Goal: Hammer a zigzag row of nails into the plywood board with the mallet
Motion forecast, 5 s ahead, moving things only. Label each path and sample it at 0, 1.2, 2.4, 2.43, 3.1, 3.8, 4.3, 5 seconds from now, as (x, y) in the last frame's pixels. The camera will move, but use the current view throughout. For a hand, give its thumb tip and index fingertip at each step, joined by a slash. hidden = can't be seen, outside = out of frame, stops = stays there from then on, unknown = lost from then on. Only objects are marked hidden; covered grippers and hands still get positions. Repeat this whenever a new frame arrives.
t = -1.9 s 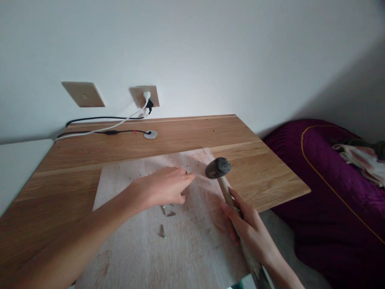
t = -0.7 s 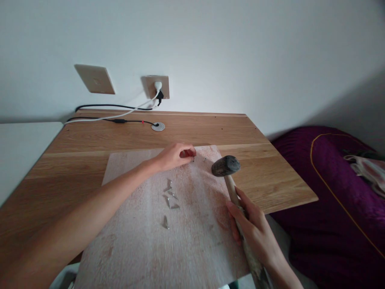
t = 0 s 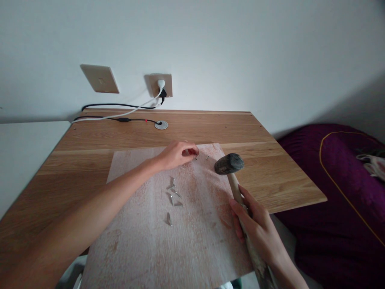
rubber mallet with wooden handle: (237, 197) (237, 197) (238, 197) (238, 197) (237, 198) (235, 189) (221, 186) (219, 184)
left hand: (194, 156)/(197, 158) (195, 157)/(196, 158) (195, 158)/(197, 161) (195, 159)/(197, 161) (195, 159)/(198, 161) (193, 159)/(202, 152) (194, 160)/(202, 152) (196, 159)/(204, 149)
right hand: (229, 197)/(228, 189) (229, 197)/(227, 190) (229, 197)/(227, 191) (229, 197)/(227, 191) (228, 197)/(227, 190) (224, 190)/(224, 177) (210, 185)/(209, 173) (210, 185)/(210, 172)

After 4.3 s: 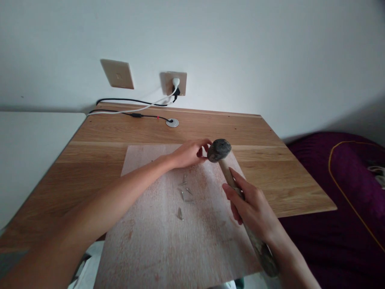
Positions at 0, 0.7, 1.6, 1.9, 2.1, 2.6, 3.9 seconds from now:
left hand: (205, 159)/(213, 151) (206, 157)/(215, 149) (205, 157)/(215, 150) (205, 157)/(215, 151) (205, 157)/(215, 151) (204, 157)/(217, 146) (206, 157)/(216, 135)

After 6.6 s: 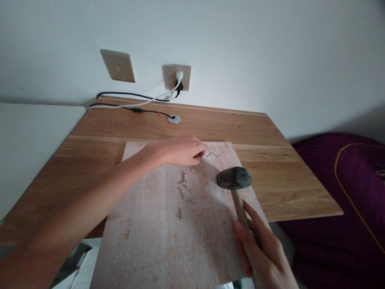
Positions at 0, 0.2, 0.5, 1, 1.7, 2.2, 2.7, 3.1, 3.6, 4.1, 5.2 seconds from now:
rubber mallet with wooden handle: (242, 217) (241, 216) (241, 216) (241, 216) (241, 216) (241, 215) (240, 216) (241, 217) (231, 186) (223, 183) (222, 183)
small metal nail: (185, 177) (185, 177) (188, 171) (193, 163) (199, 153) (198, 153) (196, 150) (197, 152) hidden hidden hidden
left hand: (195, 158)/(198, 161) (189, 169)/(181, 172) (185, 178)/(178, 179) (187, 169)/(189, 172) (194, 152)/(199, 157) (195, 153)/(198, 156) (195, 154)/(198, 157) (197, 157)/(203, 154) (197, 157)/(204, 148) stops
right hand: (236, 217)/(236, 202) (236, 218)/(236, 202) (236, 218)/(236, 201) (236, 218)/(235, 201) (235, 218)/(236, 201) (236, 219)/(237, 201) (236, 218)/(236, 200) (236, 217)/(236, 202) (222, 186)/(222, 172) (212, 182)/(214, 169) (212, 181)/(212, 169)

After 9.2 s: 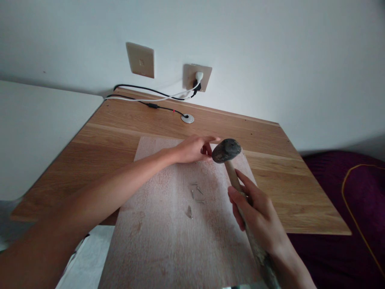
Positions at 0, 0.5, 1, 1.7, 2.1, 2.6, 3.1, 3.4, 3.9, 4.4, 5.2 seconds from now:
rubber mallet with wooden handle: (236, 187) (236, 187) (246, 208) (245, 211) (246, 212) (248, 209) stops
small metal nail: (194, 184) (194, 184) (194, 184) (194, 184) (196, 175) (198, 165) (200, 154) (201, 154) (201, 156) (201, 155) (198, 152)
left hand: (211, 159)/(221, 143) (210, 158)/(221, 145) (208, 159)/(220, 145) (210, 169)/(215, 165) (192, 181)/(199, 182) (188, 179)/(195, 184) (198, 154)/(201, 157) (199, 152)/(201, 155) (198, 156)/(200, 158) (196, 155)/(201, 158) (196, 157)/(197, 158)
right hand: (229, 186)/(228, 172) (228, 186)/(226, 173) (239, 206)/(237, 191) (245, 219)/(233, 204) (244, 218)/(231, 208) (242, 223)/(239, 211) (252, 233)/(244, 222) (243, 214)/(239, 202) (251, 218)/(240, 188) (251, 217)/(240, 188) (248, 214)/(235, 192)

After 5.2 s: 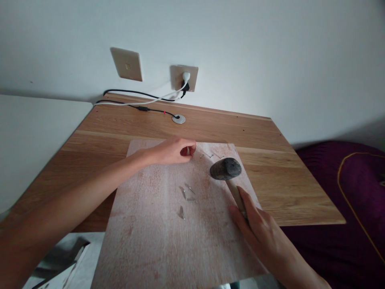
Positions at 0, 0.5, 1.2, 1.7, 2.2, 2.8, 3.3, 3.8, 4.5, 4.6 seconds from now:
rubber mallet with wooden handle: (240, 203) (238, 197) (220, 178) (220, 177) (217, 178) (222, 176) (218, 177) (219, 176) (231, 196) (234, 204)
left hand: (186, 157)/(188, 158) (188, 157)/(196, 149) (190, 158)/(198, 147) (189, 158)/(199, 146) (188, 157)/(198, 149) (189, 158)/(199, 148) (189, 157)/(199, 147) (189, 157)/(200, 147) (187, 157)/(199, 144) (186, 160)/(196, 149)
right hand: (239, 210)/(227, 189) (230, 198)/(227, 183) (215, 180)/(211, 164) (215, 180)/(212, 164) (214, 180)/(211, 163) (215, 178)/(214, 161) (215, 179)/(214, 162) (213, 179)/(212, 162) (227, 202)/(222, 179) (231, 210)/(226, 184)

